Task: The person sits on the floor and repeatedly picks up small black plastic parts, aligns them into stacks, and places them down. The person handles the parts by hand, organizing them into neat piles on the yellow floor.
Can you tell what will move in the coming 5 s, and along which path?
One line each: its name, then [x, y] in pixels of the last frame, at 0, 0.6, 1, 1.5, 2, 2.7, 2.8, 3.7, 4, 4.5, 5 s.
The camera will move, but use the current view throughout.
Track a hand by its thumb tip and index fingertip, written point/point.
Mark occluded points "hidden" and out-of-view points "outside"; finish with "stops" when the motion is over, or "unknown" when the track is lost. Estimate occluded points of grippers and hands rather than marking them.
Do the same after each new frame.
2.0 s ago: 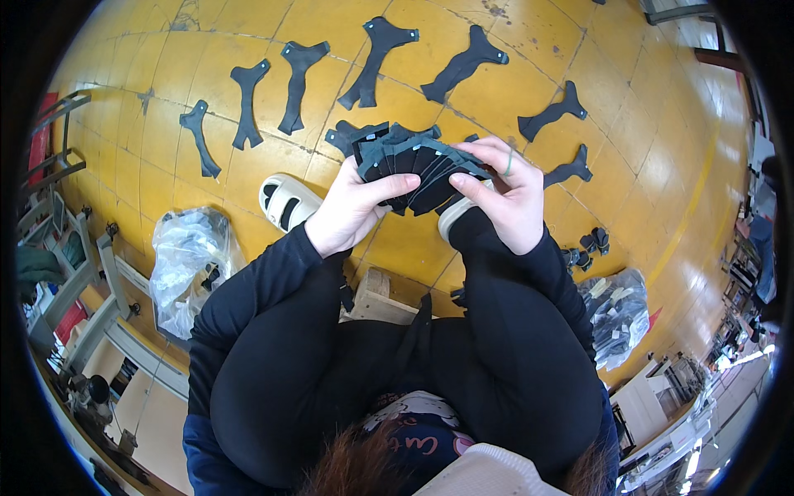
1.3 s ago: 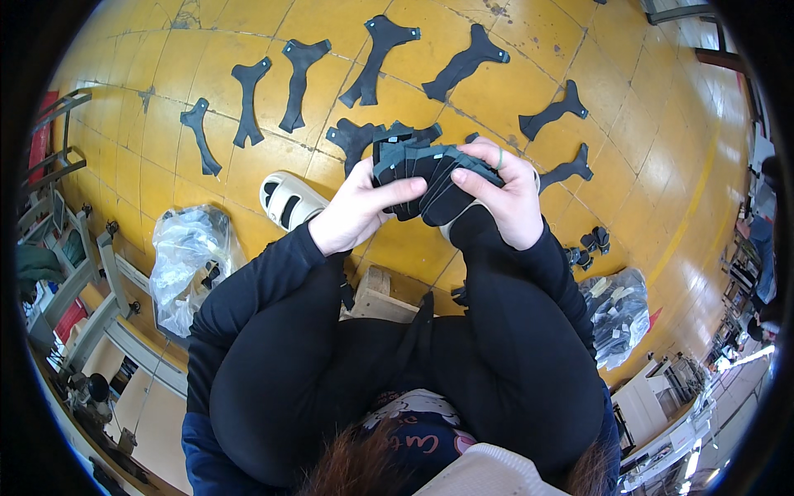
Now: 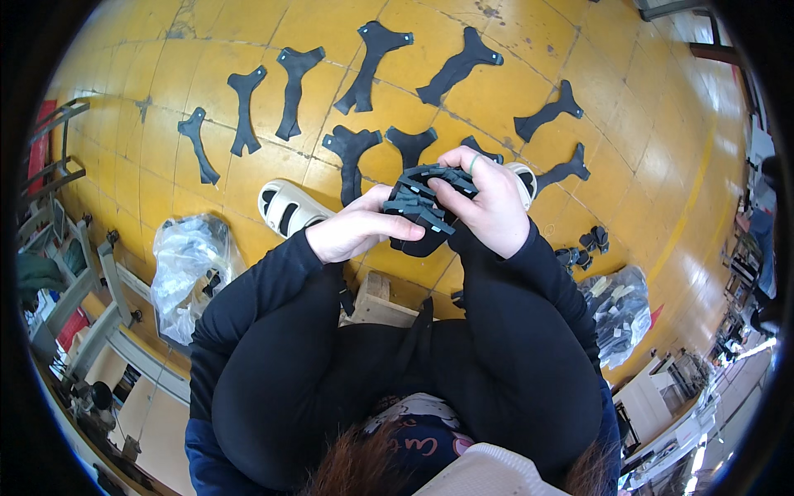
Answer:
stack of small black parts: [424, 208] [417, 197] [408, 171] [397, 175] [397, 177] [398, 173] [403, 172] [395, 180] [391, 184] [388, 245] [396, 246]
small black tongue-shaped part: hidden hidden [412, 186] [420, 180] [415, 189] [525, 119] [536, 128] stops
small black tongue-shaped part: hidden hidden hidden hidden hidden hidden hidden [419, 193] [515, 115] [500, 158] [497, 158]
left hand: [416, 236]/[430, 211] [424, 212]/[443, 189] [414, 179]/[425, 156] [394, 171]/[417, 151] [402, 179]/[412, 164] [401, 175]/[418, 162] [410, 170]/[425, 158] [407, 194]/[418, 175] [404, 203]/[412, 191] [372, 264]/[369, 252] [375, 264]/[378, 252]
right hand: [439, 182]/[442, 169] [453, 166]/[446, 140] [443, 183]/[448, 160] [446, 176]/[447, 165] [434, 174]/[434, 168] [529, 114]/[534, 110] [545, 125]/[551, 122] [431, 188]/[432, 172] [529, 123]/[531, 116] [510, 160]/[514, 161] [509, 157]/[512, 155]

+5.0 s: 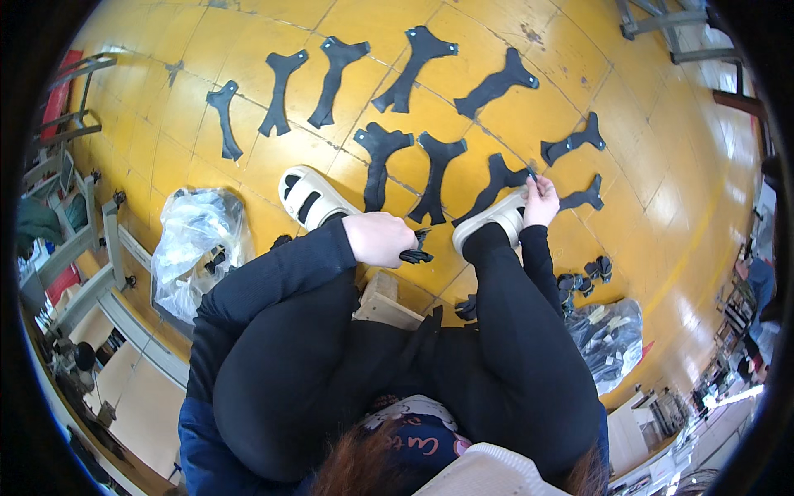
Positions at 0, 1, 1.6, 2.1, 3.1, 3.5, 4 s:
stack of small black parts: [417, 248] [440, 206] [382, 149] [262, 111] [294, 165] [323, 169] [321, 159]
small black tongue-shaped part: [520, 177] [516, 176] [430, 156] [284, 107] stops
small black tongue-shaped part: hidden hidden hidden hidden [306, 172] [333, 171] [412, 102]
left hand: [393, 263]/[397, 251] [433, 234]/[435, 217] [404, 166]/[401, 146] [283, 115]/[275, 112] [288, 170]/[307, 148] [325, 175]/[322, 157] [300, 159]/[327, 135]
right hand: [530, 178]/[534, 176] [528, 175]/[531, 172] [444, 148]/[444, 142] [488, 171]/[485, 165] [320, 155]/[320, 144] [342, 162]/[349, 158] [422, 97]/[429, 91]

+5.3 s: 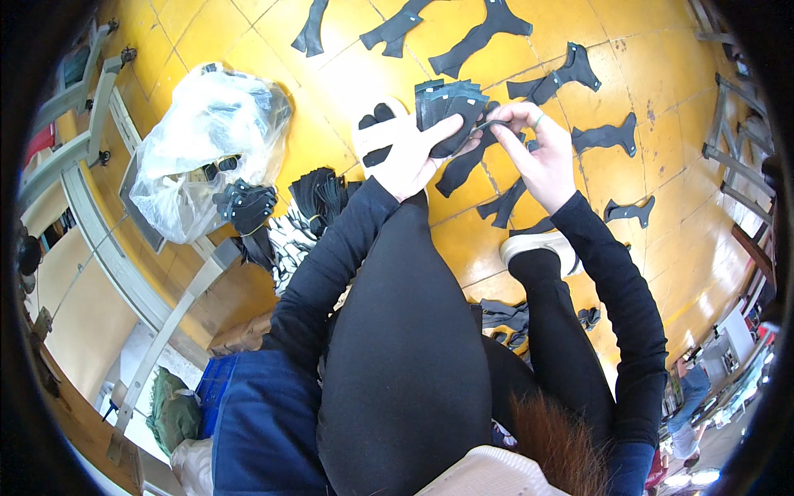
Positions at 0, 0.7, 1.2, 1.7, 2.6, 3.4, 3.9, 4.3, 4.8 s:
stack of small black parts: [447, 114] [439, 107] [412, 113] [391, 124] [389, 117] [397, 116] [472, 144] [469, 150] [459, 149]
small black tongue-shaped part: [473, 131] [484, 115] [585, 128] [627, 186] [578, 185] [579, 204] [583, 233] stops
small black tongue-shaped part: hidden hidden hidden hidden hidden hidden [530, 172] [519, 175] [513, 198]
left hand: [456, 122]/[460, 102] [456, 135]/[448, 111] [420, 109]/[419, 102] [401, 123]/[391, 112] [406, 122]/[400, 113] [415, 122]/[407, 113] [475, 152]/[485, 128] [477, 163]/[477, 133] [466, 139]/[465, 127]
right hand: [500, 128]/[500, 117] [509, 116]/[504, 115] [597, 134]/[593, 131] [636, 188]/[635, 188] [581, 180]/[577, 180] [576, 190]/[576, 188] [530, 153]/[521, 143] [521, 155]/[518, 149] [502, 192]/[507, 184]

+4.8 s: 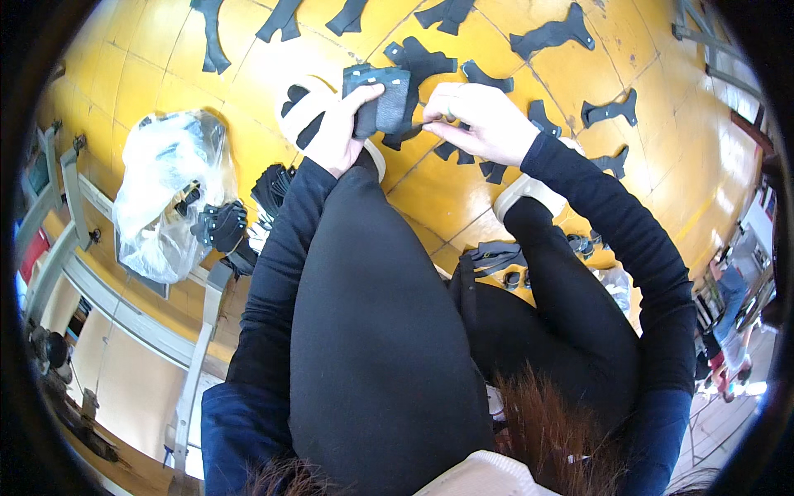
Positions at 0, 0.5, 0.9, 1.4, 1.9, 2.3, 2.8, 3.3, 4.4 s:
stack of small black parts: [377, 99] [361, 92] [357, 92] [362, 91] [372, 88] [397, 97] [392, 100] [377, 84] [324, 71]
small black tongue-shaped part: [416, 128] [501, 51] [643, 70] [625, 121] [616, 119] [614, 116] [608, 110] stops
small black tongue-shaped part: hidden hidden hidden hidden hidden [416, 102] [418, 106] [423, 85] [378, 56]
left hand: [378, 86]/[378, 75] [361, 79]/[357, 70] [356, 81]/[352, 71] [362, 79]/[359, 72] [375, 82]/[376, 73] [399, 99]/[396, 81] [404, 105]/[401, 85] [405, 102]/[395, 76] [356, 75]/[337, 55]
right hand: [432, 126]/[437, 116] [520, 51]/[517, 49] [651, 75]/[650, 75] [644, 126]/[640, 126] [636, 126]/[632, 124] [582, 91]/[580, 87] [435, 92]/[436, 96] [444, 74]/[444, 78] [437, 80]/[435, 81]

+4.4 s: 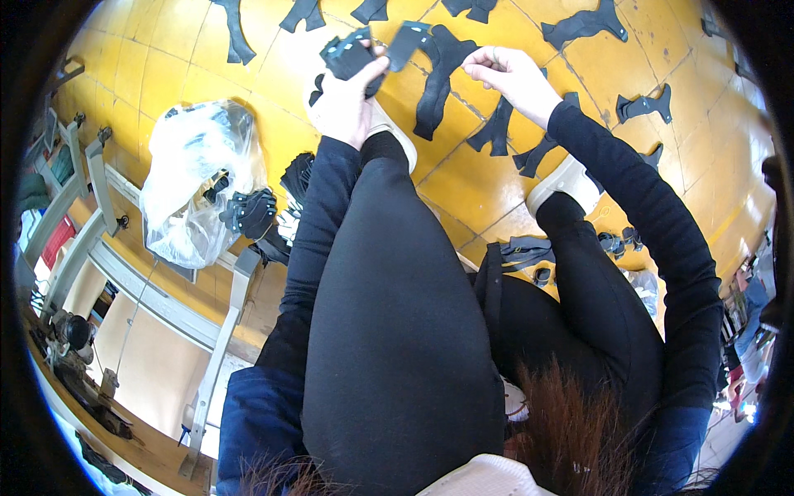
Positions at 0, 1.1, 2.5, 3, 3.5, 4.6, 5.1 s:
stack of small black parts: [351, 60] [415, 73] [413, 75] [413, 77] [415, 76] stops
small black tongue-shaped part: [407, 45] hidden [424, 41] stops
small black tongue-shaped part: hidden [426, 75] [576, 33] [570, 29] stops
small black tongue-shaped part: hidden hidden hidden hidden [428, 72] [593, 25] [589, 23]
left hand: [384, 64]/[365, 44] [443, 97]/[432, 65] [443, 100]/[434, 74] [442, 100]/[433, 75] [443, 103]/[436, 72] [447, 100]/[438, 77] [449, 101]/[441, 78]
right hand: [469, 69]/[467, 71] [445, 72]/[434, 51] [595, 32]/[595, 24] [511, 29]/[509, 21] [432, 81]/[443, 73] [609, 30]/[611, 28] [469, 47]/[460, 37]

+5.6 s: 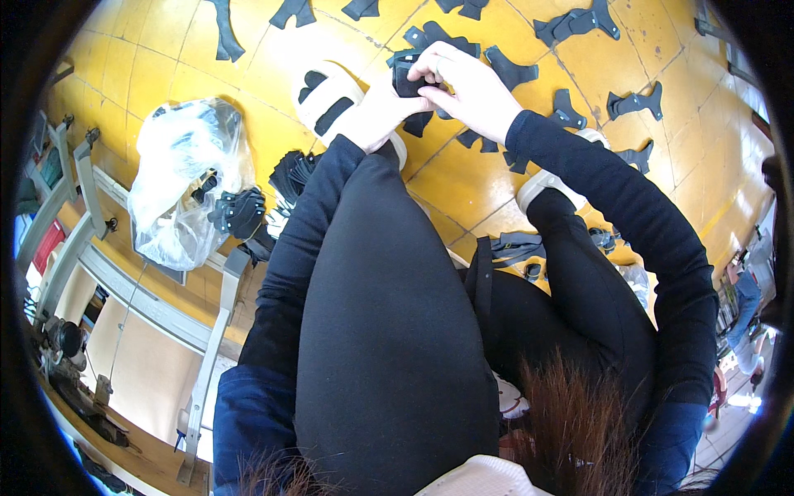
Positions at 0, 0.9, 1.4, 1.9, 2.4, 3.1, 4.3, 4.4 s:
stack of small black parts: [409, 76] [417, 75] [416, 80] [422, 71] [397, 65] [382, 68] [413, 82] [413, 82]
small black tongue-shaped part: [418, 78] [440, 24] [439, 64] [443, 54] [484, 7] [502, 90] [494, 111] [494, 111]
left hand: [438, 104]/[432, 73] [443, 102]/[437, 83] [444, 105]/[435, 85] [450, 99]/[445, 80] [422, 93]/[411, 72] [410, 92]/[399, 77] [435, 112]/[427, 94] [435, 113]/[428, 95]
right hand: [425, 93]/[420, 77] [449, 18]/outside [431, 68]/[414, 49] [438, 48]/[435, 43] outside [516, 81]/[507, 71] [434, 49]/[430, 42] [431, 53]/[428, 45]

